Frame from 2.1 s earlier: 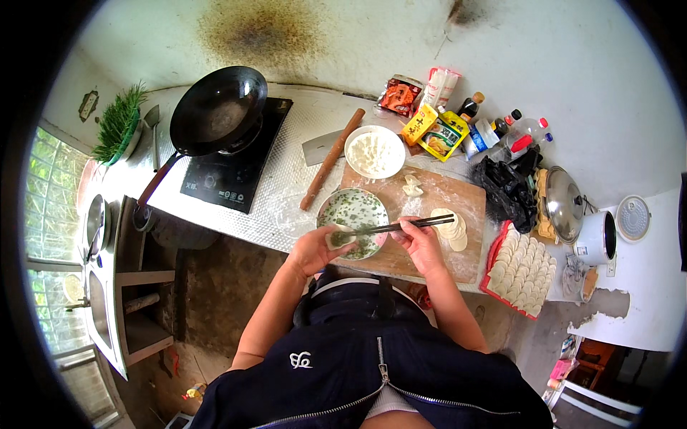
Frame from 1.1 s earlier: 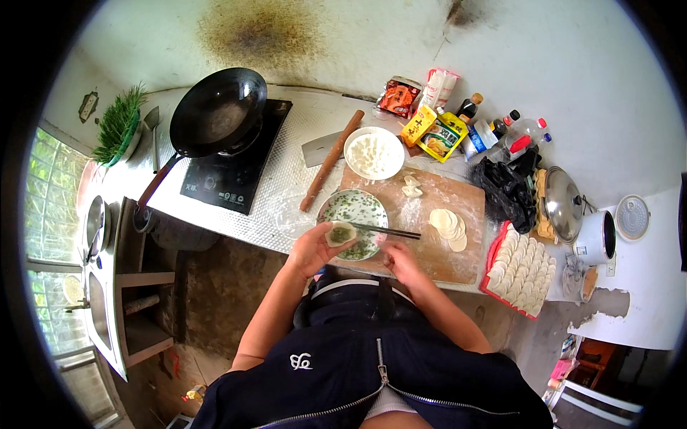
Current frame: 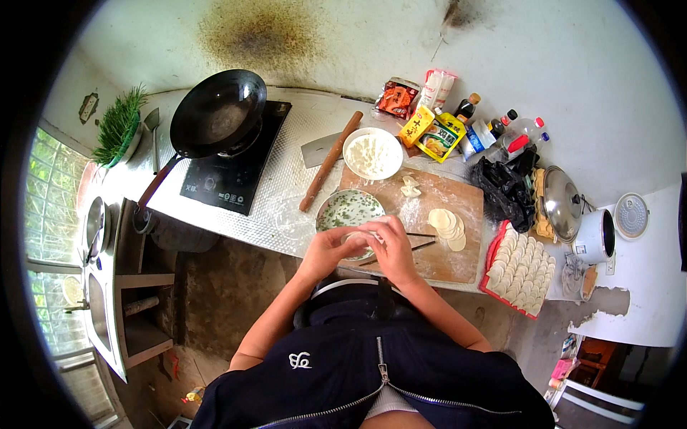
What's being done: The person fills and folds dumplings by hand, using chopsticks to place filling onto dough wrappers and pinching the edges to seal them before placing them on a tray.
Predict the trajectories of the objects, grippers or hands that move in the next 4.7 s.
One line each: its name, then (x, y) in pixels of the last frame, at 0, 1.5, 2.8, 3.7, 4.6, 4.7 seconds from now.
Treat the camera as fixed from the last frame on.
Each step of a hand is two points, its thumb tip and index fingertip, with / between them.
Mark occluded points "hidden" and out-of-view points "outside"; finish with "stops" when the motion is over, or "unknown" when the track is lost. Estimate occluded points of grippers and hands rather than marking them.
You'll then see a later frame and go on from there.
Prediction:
round dumpling wrapper: (357, 238) (357, 231) (362, 232) (364, 228) stops
left hand: (360, 239)/(363, 232) (346, 241)/(350, 230) stops

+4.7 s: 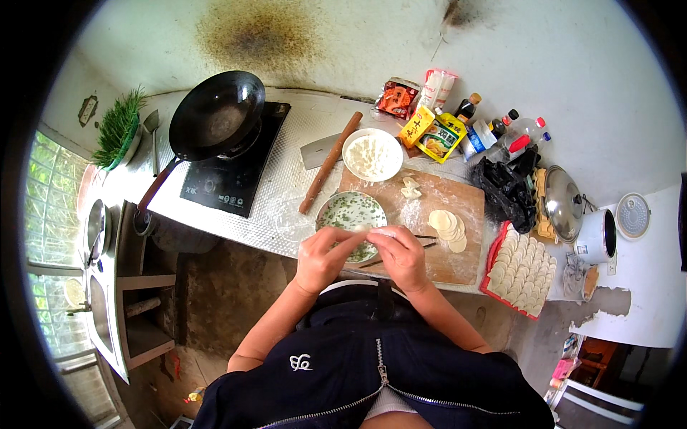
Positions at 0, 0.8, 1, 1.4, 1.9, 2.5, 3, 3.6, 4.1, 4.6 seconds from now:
pair of black chopsticks: (424, 241) (424, 241) (424, 241) (424, 241) (424, 241) (424, 241) (424, 241) (398, 245) (396, 239) (387, 232)
round dumpling wrapper: (364, 231) (363, 230) (398, 220) (408, 204) stops
round dumpling wrapper: hidden hidden hidden hidden hidden (439, 219) (388, 226) (322, 225) (318, 229) (313, 232)
left hand: (349, 246)/(360, 234) (354, 243)/(358, 228) (360, 238)/(348, 202) (352, 235)/(347, 212) (349, 236)/(349, 217) (352, 235)/(354, 217) (345, 225)/(357, 224) (317, 221)/(320, 216) (316, 223)/(317, 218) (313, 228)/(316, 220)
right hand: (378, 243)/(374, 235) (375, 239)/(374, 232) (392, 220)/(390, 214) (410, 204)/(411, 202) (430, 204)/(430, 199) (446, 220)/(450, 216) (398, 227)/(399, 215) (415, 258)/(412, 247) (414, 246)/(409, 230) (403, 246)/(397, 236)

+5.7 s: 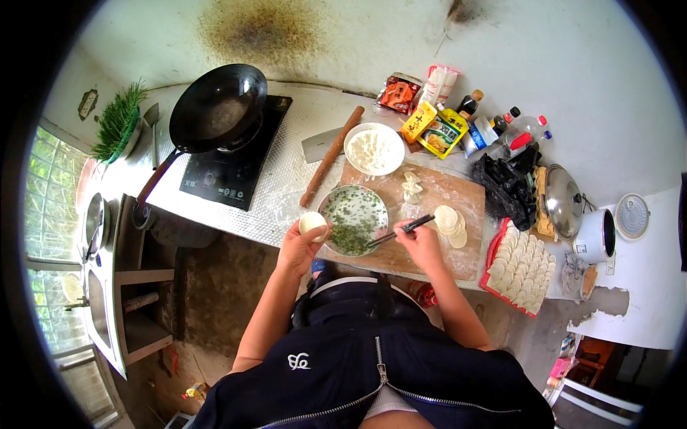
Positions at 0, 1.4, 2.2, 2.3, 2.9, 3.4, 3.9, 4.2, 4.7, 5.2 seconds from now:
pair of black chopsticks: (401, 231) (383, 233) (370, 260) (375, 256) (388, 223) (377, 223) (381, 223) (381, 224) (381, 226) (396, 220)
round dumpling wrapper: (313, 225) (310, 231) (329, 226) (329, 226) (320, 227) (311, 228) (323, 229) (330, 231) (332, 231) (323, 230)
left hand: (324, 228)/(320, 216) (313, 230)/(311, 221) (316, 221)/(331, 218) (316, 221)/(331, 218) (308, 220)/(323, 218) (300, 222)/(315, 220) (310, 218)/(328, 218) (312, 215)/(336, 218) (312, 215)/(337, 220) (304, 217)/(325, 219)
right hand: (399, 231)/(398, 227) (390, 232)/(386, 227) (373, 258)/(363, 250) (376, 255)/(367, 248) (397, 222)/(394, 216) (387, 222)/(383, 218) (391, 223)/(385, 216) (393, 221)/(387, 216) (391, 223)/(385, 219) (409, 216)/(403, 213)

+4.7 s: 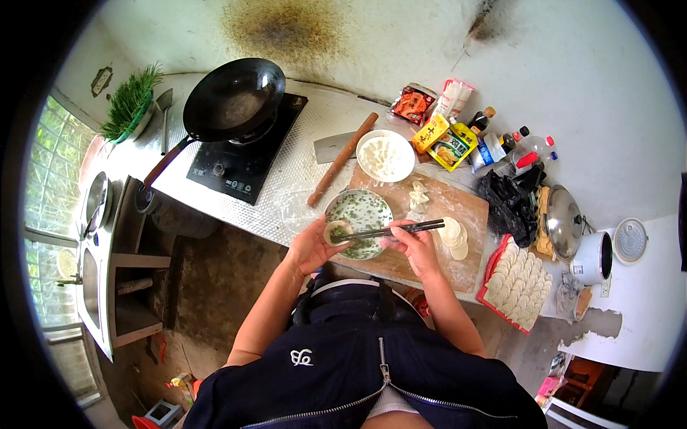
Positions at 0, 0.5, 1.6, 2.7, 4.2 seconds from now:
round dumpling wrapper: (338, 233) (329, 231) (353, 237) (350, 216) (377, 226)
left hand: (320, 215)/(344, 222) (312, 216)/(332, 220) (339, 222)/(356, 226) (353, 222)/(358, 210) (365, 231)/(369, 222)
right hand: (397, 229)/(392, 225) (415, 224)/(409, 221) (365, 248)/(363, 241) (363, 218)/(366, 213) (393, 235)/(394, 227)

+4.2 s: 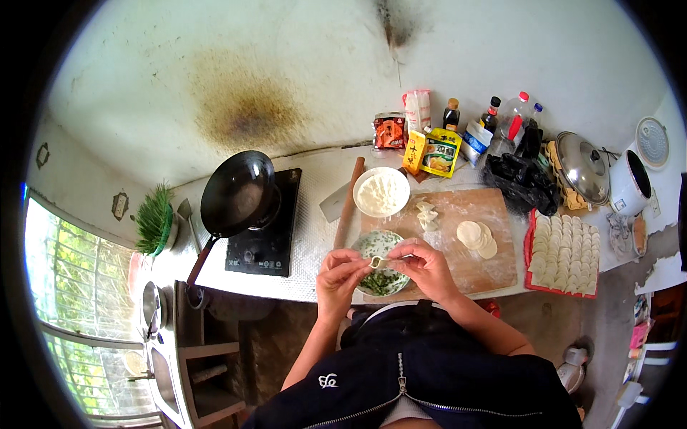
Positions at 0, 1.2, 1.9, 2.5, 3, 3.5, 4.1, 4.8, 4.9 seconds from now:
round dumpling wrapper: (376, 262) (395, 274) (384, 269) (392, 270) (434, 226) (430, 236) stops
round dumpling wrapper: hidden hidden hidden hidden hidden hidden (467, 231) (431, 242) (401, 269)
left hand: (368, 269)/(368, 261) (389, 282)/(388, 270) (378, 283)/(383, 274) (380, 280)/(386, 274) (389, 272)/(378, 244) (382, 278)/(374, 257) (378, 277)/(374, 259) (367, 263)/(383, 260) (367, 263)/(391, 262)
right hand: (393, 265)/(391, 257) (404, 275)/(404, 269) (402, 274)/(397, 270) (406, 272)/(401, 271) (436, 227)/(437, 224) (437, 232)/(437, 228) (471, 230)/(474, 223) (440, 238)/(438, 231) (422, 253)/(416, 249)

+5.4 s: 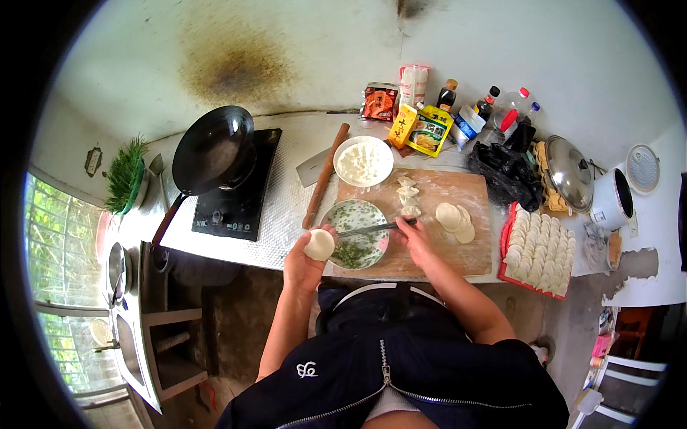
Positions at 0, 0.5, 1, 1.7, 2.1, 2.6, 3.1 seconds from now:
pair of black chopsticks: (376, 228) (373, 227) (382, 231) (390, 234) (388, 237) (387, 233) (379, 229)
round dumpling wrapper: (319, 245) (318, 245) (318, 245) (314, 251) (313, 256) (318, 256) (336, 244)
left hand: (309, 234)/(319, 228) (308, 239)/(318, 230) (309, 239)/(319, 231) (306, 246)/(316, 237) (305, 251)/(314, 243) (311, 252)/(318, 244) (322, 236)/(337, 229)
right hand: (399, 220)/(397, 218) (373, 232)/(376, 232) (384, 236)/(380, 232) (391, 238)/(389, 233) (388, 241)/(385, 237) (393, 232)/(391, 230) (386, 233)/(381, 226)

